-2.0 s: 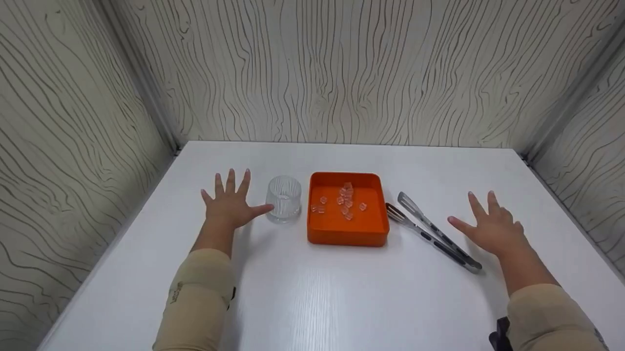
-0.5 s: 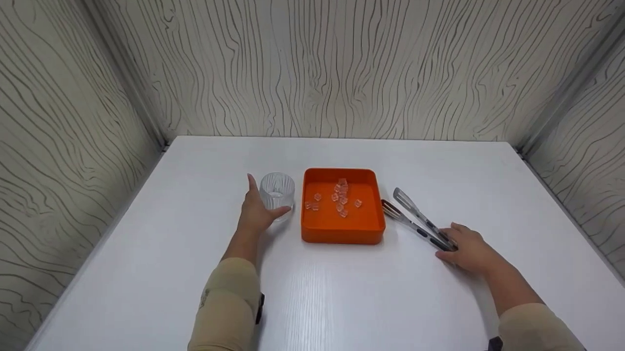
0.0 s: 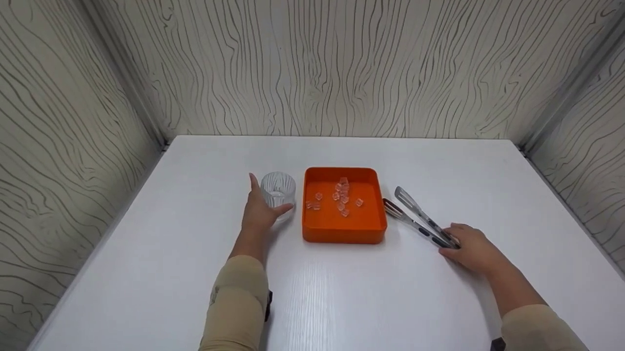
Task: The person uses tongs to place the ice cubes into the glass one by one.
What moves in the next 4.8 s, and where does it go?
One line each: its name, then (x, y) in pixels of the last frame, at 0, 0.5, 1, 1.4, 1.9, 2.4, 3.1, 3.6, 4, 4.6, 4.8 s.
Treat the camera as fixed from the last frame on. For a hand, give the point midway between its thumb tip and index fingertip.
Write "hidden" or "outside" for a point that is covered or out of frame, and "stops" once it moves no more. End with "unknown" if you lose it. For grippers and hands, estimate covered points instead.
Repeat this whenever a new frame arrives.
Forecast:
ribbed clear glass: (278, 194) (275, 194) (277, 196) (275, 197) (276, 198) (275, 201) (266, 197) (268, 192) (286, 195) (323, 218) (330, 228)
metal tongs: (423, 222) (423, 222) (426, 221) (427, 220) (429, 219) (432, 217) (436, 209) (441, 198) (439, 194) (430, 190) (427, 189)
left hand: (279, 197) (279, 198) (284, 202) (282, 201) (282, 201) (282, 205) (273, 202) (275, 197) (293, 198) (332, 219) (338, 230)
right hand: (447, 249) (448, 250) (457, 256) (459, 255) (458, 247) (460, 246) (465, 239) (469, 230) (467, 225) (459, 220) (456, 220)

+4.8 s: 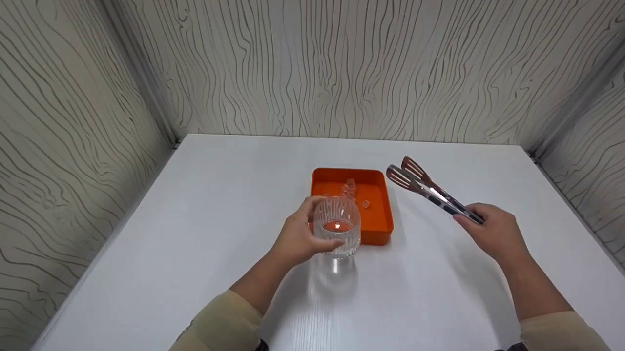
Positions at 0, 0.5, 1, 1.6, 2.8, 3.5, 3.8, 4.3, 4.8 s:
ribbed clear glass: (337, 227) (347, 246) (345, 248) (348, 252) (346, 251) stops
metal tongs: (435, 192) (431, 194) (430, 196) (431, 200) (429, 199) (426, 199) (423, 201) (413, 197) (405, 198)
left hand: (345, 229) (356, 250) (355, 252) (358, 256) (355, 254) (350, 250) stops
right hand: (464, 223) (460, 225) (458, 227) (459, 230) (457, 230) (454, 227) (452, 226) (444, 222) (437, 221)

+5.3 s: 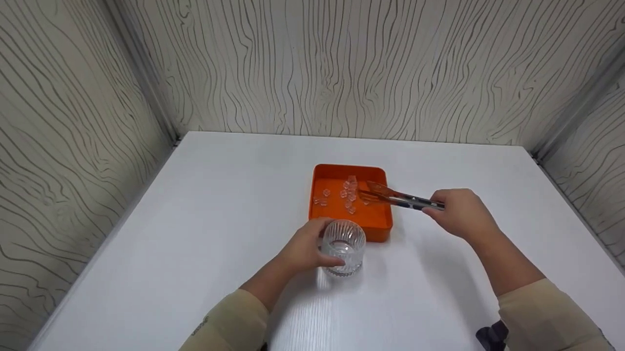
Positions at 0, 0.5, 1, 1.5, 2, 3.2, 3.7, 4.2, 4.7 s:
metal tongs: (403, 199) (399, 201) (396, 202) (397, 204) (400, 202) (408, 203) (402, 220) (399, 228) (399, 226)
clear ice cube: (366, 202) (366, 202) (365, 201) (365, 200) (364, 196) (357, 199) (347, 219) (344, 229) hidden
right hand: (434, 221) (427, 220) (424, 221) (425, 223) (430, 223) (446, 222) (440, 233) (436, 241) (435, 241)

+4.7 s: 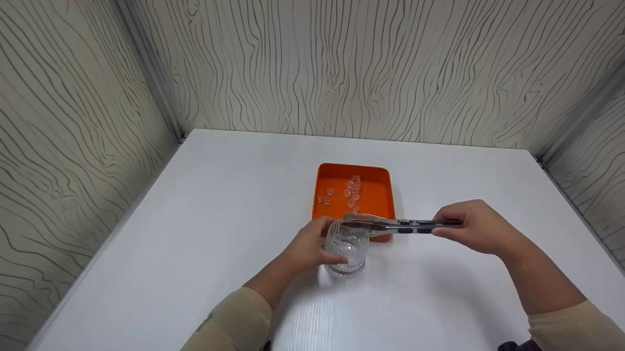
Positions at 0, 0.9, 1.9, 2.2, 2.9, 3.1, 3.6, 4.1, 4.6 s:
metal tongs: (403, 226) (405, 213) (399, 210) (394, 212) (388, 215) (387, 215) (389, 214) (394, 213) (401, 206)
clear ice cube: (355, 210) (355, 210) (355, 210) (355, 210) (355, 210) (355, 210) (355, 207) (358, 204) (360, 197)
right hand: (439, 242) (442, 233) (431, 232) (424, 234) (418, 237) (418, 237) (421, 236) (424, 234) (434, 230)

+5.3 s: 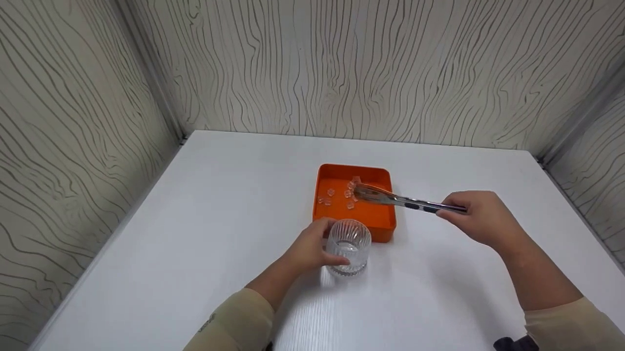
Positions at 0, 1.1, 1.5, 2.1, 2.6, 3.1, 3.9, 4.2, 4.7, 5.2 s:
metal tongs: (410, 203) (403, 225) (403, 225) (404, 222) (405, 213) (404, 206) (393, 209) (390, 213) (385, 214) (382, 213)
clear ice cube: (359, 191) (349, 224) hidden hidden hidden hidden hidden hidden hidden hidden
right hand: (446, 223) (439, 241) (438, 242) (440, 240) (441, 234) (438, 229) (423, 233) (421, 236) (416, 236) (412, 236)

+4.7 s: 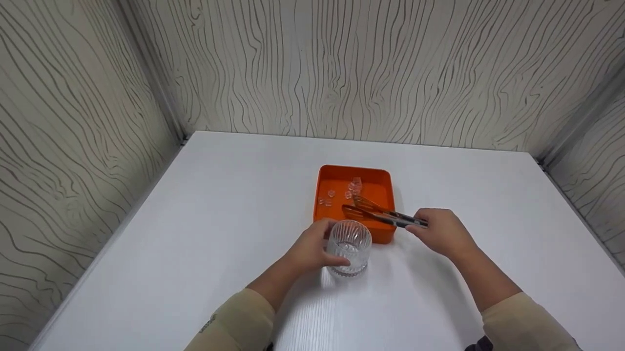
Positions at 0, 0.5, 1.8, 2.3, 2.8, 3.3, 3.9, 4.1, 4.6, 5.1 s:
metal tongs: (386, 215) (382, 214) (386, 213) (392, 207) (400, 205) (406, 208) (407, 219) (406, 223) stops
clear ice cube: (351, 207) (351, 207) (351, 202) (353, 195) (355, 191) (353, 197) (352, 211) (351, 217) (350, 222) hidden
right hand: (416, 237) (412, 237) (415, 236) (423, 231) (434, 229) (441, 231) (445, 238) (444, 241) (443, 245) (442, 246)

